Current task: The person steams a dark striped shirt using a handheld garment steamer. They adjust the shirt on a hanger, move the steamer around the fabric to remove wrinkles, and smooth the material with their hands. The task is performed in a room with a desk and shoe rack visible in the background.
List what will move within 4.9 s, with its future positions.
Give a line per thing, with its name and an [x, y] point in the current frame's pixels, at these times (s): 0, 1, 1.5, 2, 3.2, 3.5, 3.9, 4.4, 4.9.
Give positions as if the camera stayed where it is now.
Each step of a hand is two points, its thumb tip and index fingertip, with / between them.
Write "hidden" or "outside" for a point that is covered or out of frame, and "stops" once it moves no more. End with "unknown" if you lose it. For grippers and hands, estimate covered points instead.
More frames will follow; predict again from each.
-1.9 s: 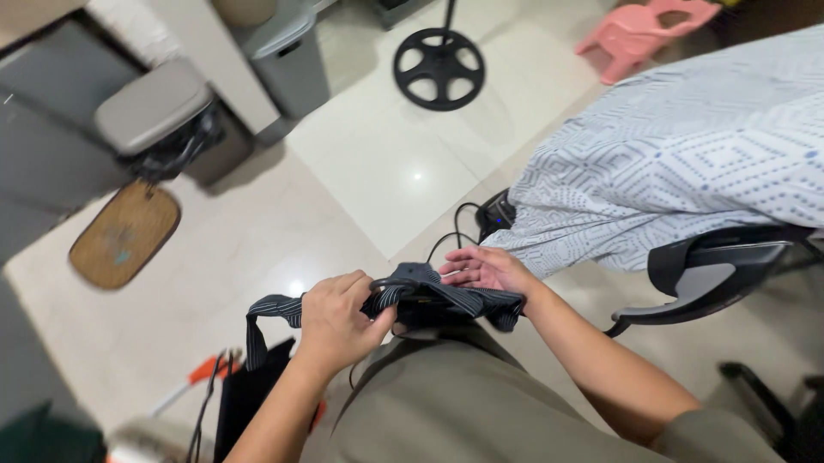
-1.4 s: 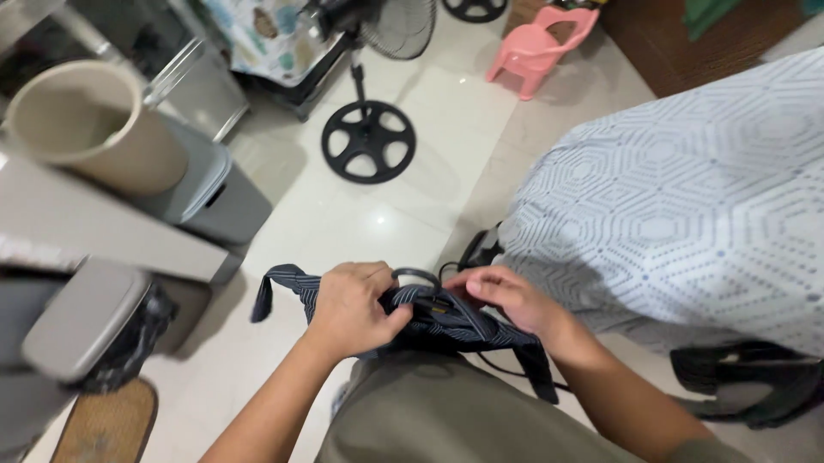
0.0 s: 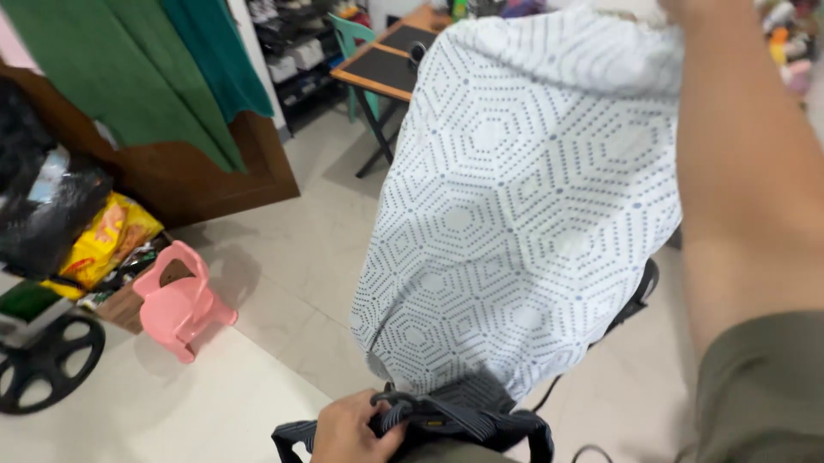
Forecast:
dark striped shirt: [457, 422] [402, 321] [482, 450] outside outside outside outside outside outside
black plastic hanger: [402, 409] [469, 306] outside outside outside outside outside outside outside
left hand: [402, 427]/[389, 412] [429, 304]/[427, 270] [511, 390]/[517, 374] outside outside outside outside outside outside
right hand: [604, 35]/[597, 23] [467, 336]/[482, 310] outside outside outside outside outside outside outside

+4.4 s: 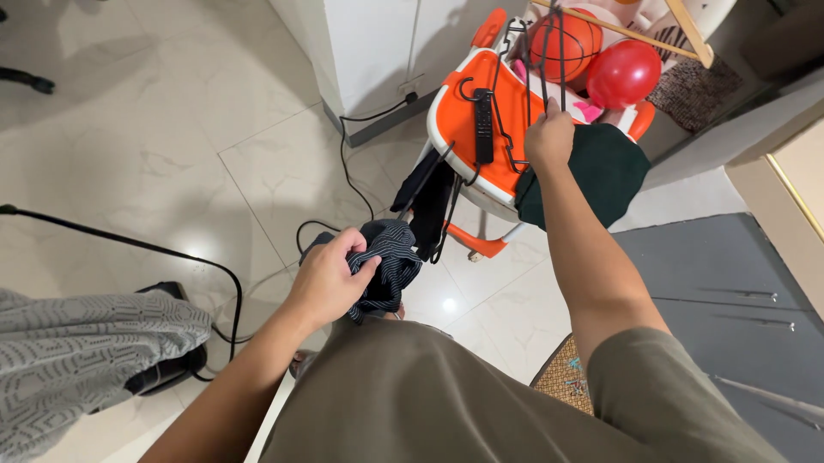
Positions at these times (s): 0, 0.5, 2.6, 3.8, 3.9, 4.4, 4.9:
dark striped shirt: [382, 264] [322, 281] outside outside outside outside outside
black plastic hanger: [547, 71] [520, 105] [520, 105] [520, 105] [520, 105] [520, 105] hidden
left hand: [376, 260]/[358, 254] [295, 268]/[272, 270] unknown
right hand: [543, 116]/[550, 99] [356, 269]/[331, 224] unknown

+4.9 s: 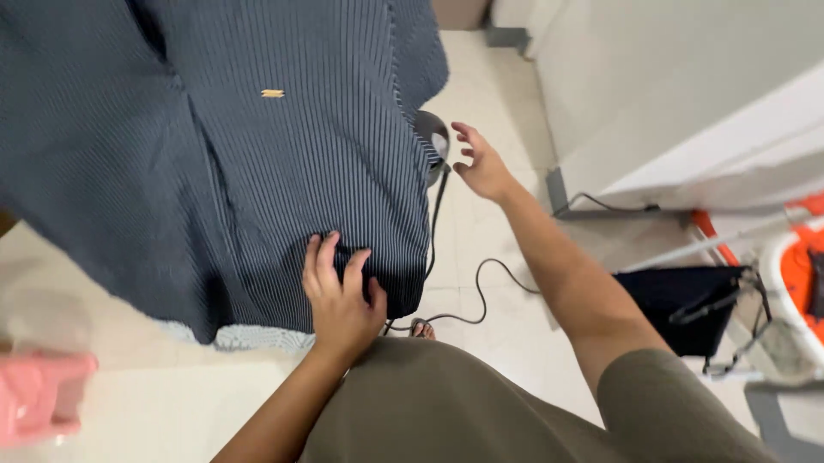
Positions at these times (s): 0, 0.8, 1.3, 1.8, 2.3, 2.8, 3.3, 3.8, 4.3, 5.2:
dark striped shirt: [245, 161] [259, 144] [251, 180] [241, 162] [204, 144] [268, 157] [264, 152] [243, 129] [249, 139] [249, 170]
black and gray handheld steamer: [433, 141] [493, 107] [551, 180] [521, 239] [522, 227] [296, 152] [294, 176] [312, 223] [346, 260] [498, 358]
left hand: [371, 280]/[366, 252] [364, 283]/[357, 256] outside outside [169, 176]/[116, 129] [73, 215]/[81, 205] [80, 234]/[79, 221] [231, 303]/[210, 254] [244, 292]/[227, 237] [260, 381]/[271, 361]
right hand: [458, 167]/[454, 129] [483, 142]/[477, 130] [546, 207]/[551, 210] [524, 264]/[528, 272] [516, 294]/[503, 280] [332, 219]/[344, 238] [314, 234]/[330, 252] [326, 267]/[335, 281] [352, 292]/[356, 302] [498, 384]/[479, 389]

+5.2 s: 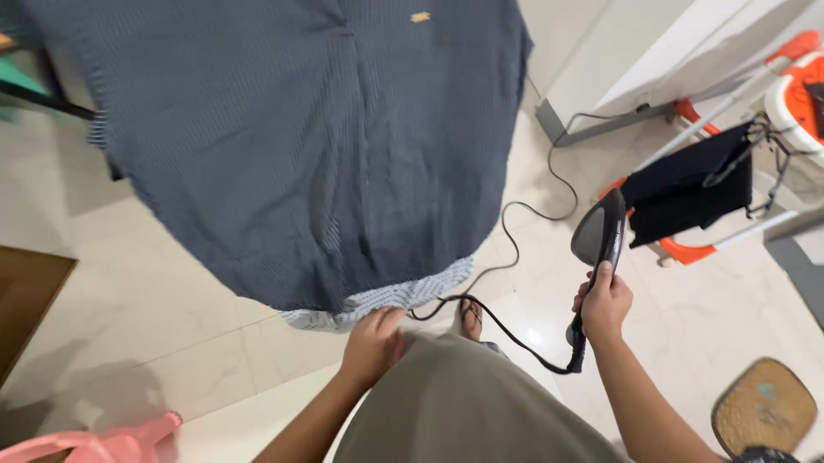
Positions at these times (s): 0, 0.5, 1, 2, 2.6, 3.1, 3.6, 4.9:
dark striped shirt: [328, 135] [328, 135] [328, 135] [338, 121] [345, 148] [341, 152] [326, 155] [343, 155]
black and gray handheld steamer: [603, 238] [635, 225] [467, 127] [533, 270] [501, 140] [466, 264] [434, 164] [471, 251]
left hand: [400, 331]/[405, 309] [458, 289]/[459, 269] [413, 306]/[405, 303] [380, 192]/[366, 201] [282, 272]/[270, 278] [118, 156]/[118, 157] [104, 144]/[92, 139] [373, 268]/[368, 257]
right hand: [606, 262]/[587, 277] [647, 258]/[626, 270] [513, 165]/[528, 162] [558, 303]/[569, 306] [548, 176]/[561, 172] [492, 277]/[509, 255] [475, 205]/[502, 188] [509, 273]/[523, 261]

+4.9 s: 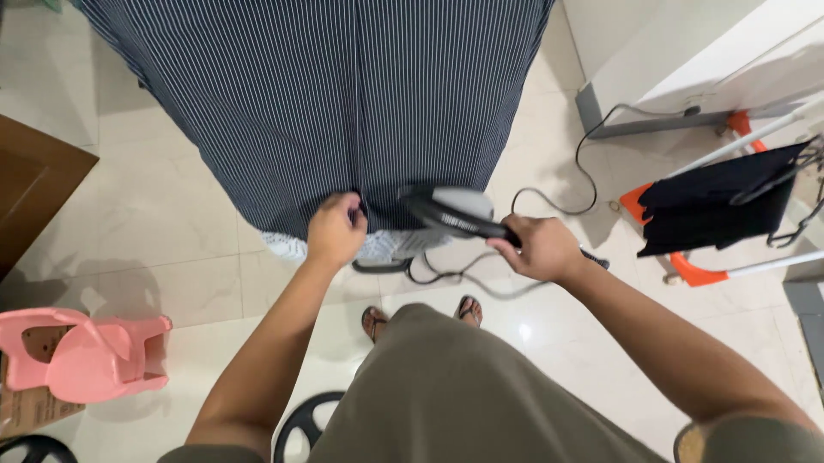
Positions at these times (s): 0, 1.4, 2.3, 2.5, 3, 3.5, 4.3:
dark striped shirt: [348, 90] [364, 45] hidden hidden [346, 4] [358, 17] outside
black and gray handheld steamer: [457, 213] outside outside outside [516, 42] [540, 55] [398, 111]
left hand: [357, 212]/[355, 200] outside unknown
right hand: [489, 242]/[508, 234] outside/[509, 40] outside outside/[526, 36] [551, 110]/[531, 127] [578, 114]/[557, 131] [428, 167]/[426, 179]

